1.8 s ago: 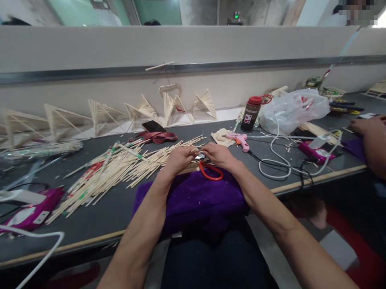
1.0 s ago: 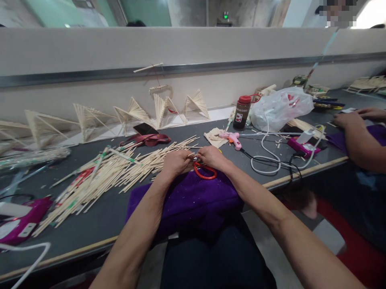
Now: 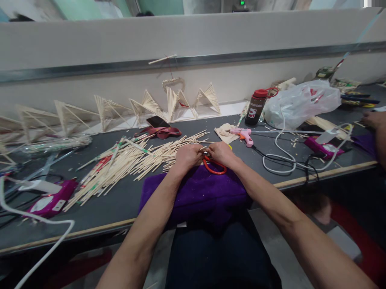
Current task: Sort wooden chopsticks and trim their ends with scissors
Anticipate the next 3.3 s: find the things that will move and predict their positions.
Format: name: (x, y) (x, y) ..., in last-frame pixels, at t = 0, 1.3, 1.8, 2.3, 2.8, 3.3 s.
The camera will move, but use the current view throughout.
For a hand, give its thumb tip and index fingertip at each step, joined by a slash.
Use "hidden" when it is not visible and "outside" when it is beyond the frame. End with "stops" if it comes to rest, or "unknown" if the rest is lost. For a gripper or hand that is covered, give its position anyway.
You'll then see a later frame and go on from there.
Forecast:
bundle of wooden chopsticks: (203, 151) hidden (167, 138) (181, 136) (187, 139) (195, 142)
right hand: (208, 149)/(210, 154) (235, 117)/(235, 114) (177, 161)/(176, 151) (185, 149)/(187, 157) (195, 144)/(193, 138) (190, 134)/(191, 138)

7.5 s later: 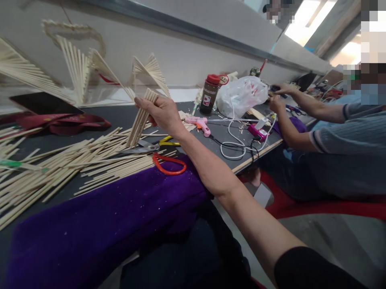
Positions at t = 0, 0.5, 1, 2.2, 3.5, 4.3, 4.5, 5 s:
bundle of wooden chopsticks: (141, 119) (140, 117) (146, 126) (131, 139) (129, 136) (127, 136) stops
right hand: (135, 98)/(137, 110) (139, 89)/(139, 104) (141, 96)/(146, 110) (126, 118)/(130, 122) stops

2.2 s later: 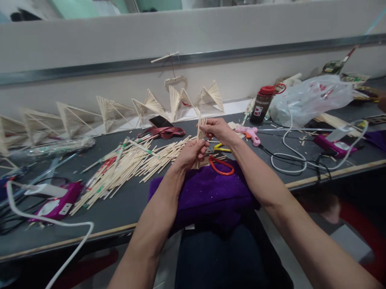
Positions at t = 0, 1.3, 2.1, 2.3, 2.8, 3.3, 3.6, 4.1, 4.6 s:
bundle of wooden chopsticks: (200, 140) (199, 139) (199, 138) (199, 138) (199, 137) (157, 133) (137, 131) stops
left hand: (206, 140)/(209, 146) (204, 138)/(207, 144) (204, 139)/(207, 145) (205, 139)/(207, 145) (205, 139)/(208, 144) (162, 125)/(168, 132) (142, 125)/(152, 134) stops
right hand: (200, 127)/(200, 130) (199, 128)/(201, 131) (202, 128)/(202, 130) (202, 128)/(203, 131) (201, 128)/(202, 131) (206, 129)/(205, 132) (212, 140)/(211, 141) (208, 131)/(203, 130) (209, 133)/(207, 133)

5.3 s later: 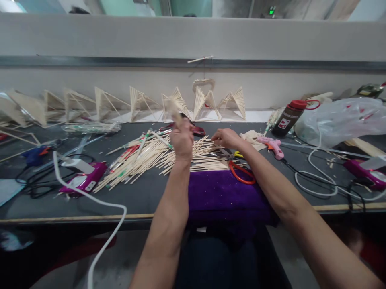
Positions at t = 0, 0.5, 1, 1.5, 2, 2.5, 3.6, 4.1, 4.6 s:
bundle of wooden chopsticks: (177, 118) (208, 128) (238, 139) (240, 138) (241, 139) (203, 126) (227, 134) (218, 130) (187, 126)

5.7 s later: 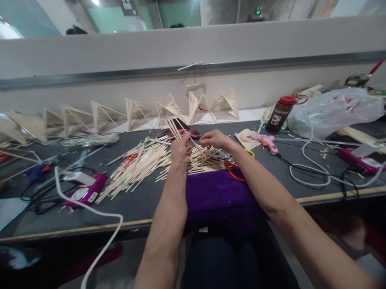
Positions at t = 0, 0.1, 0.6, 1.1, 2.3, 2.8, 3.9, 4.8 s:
bundle of wooden chopsticks: (178, 135) (179, 134) (186, 139) (176, 132) (265, 140) (264, 134) (229, 142) (229, 140)
left hand: (192, 133)/(188, 138) (194, 133)/(190, 137) (189, 132)/(192, 139) (184, 128)/(188, 134) (272, 152)/(272, 151) (270, 148)/(269, 148) (236, 146)/(237, 152) (234, 148)/(233, 154)
right hand: (200, 144)/(200, 146) (198, 147)/(199, 149) (196, 149)/(198, 150) (195, 134)/(193, 137) (258, 132)/(263, 140) (256, 126)/(261, 136) (222, 131)/(227, 140) (230, 130)/(228, 131)

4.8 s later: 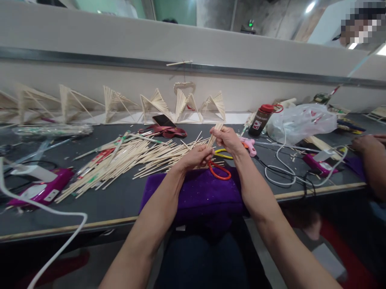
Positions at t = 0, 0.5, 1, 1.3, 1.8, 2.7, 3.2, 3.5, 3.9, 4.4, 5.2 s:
scissors with red and yellow handles: (215, 161) (215, 161) (215, 161) (215, 161) (215, 161) (215, 161) (215, 161) (215, 161) (214, 160) (228, 155) (231, 133)
bundle of wooden chopsticks: (212, 140) (205, 145) (205, 148) (206, 149) (201, 149) (173, 133) (182, 133) (170, 129) (186, 140) (186, 138) (187, 129)
left hand: (216, 149)/(215, 154) (211, 143)/(208, 152) (212, 144)/(209, 153) (213, 145)/(211, 153) (212, 142)/(210, 152) (168, 120)/(178, 129) (183, 121)/(189, 132) (171, 120)/(176, 130) (192, 127)/(192, 136) stops
right hand: (213, 131)/(212, 133) (205, 135)/(204, 137) (210, 132)/(206, 134) (209, 132)/(208, 134) (206, 136)/(203, 138) (208, 131)/(191, 135) (208, 133)/(194, 138) (191, 137)/(187, 143) (220, 155)/(219, 155) (234, 148)/(235, 148) (238, 133)/(236, 133)

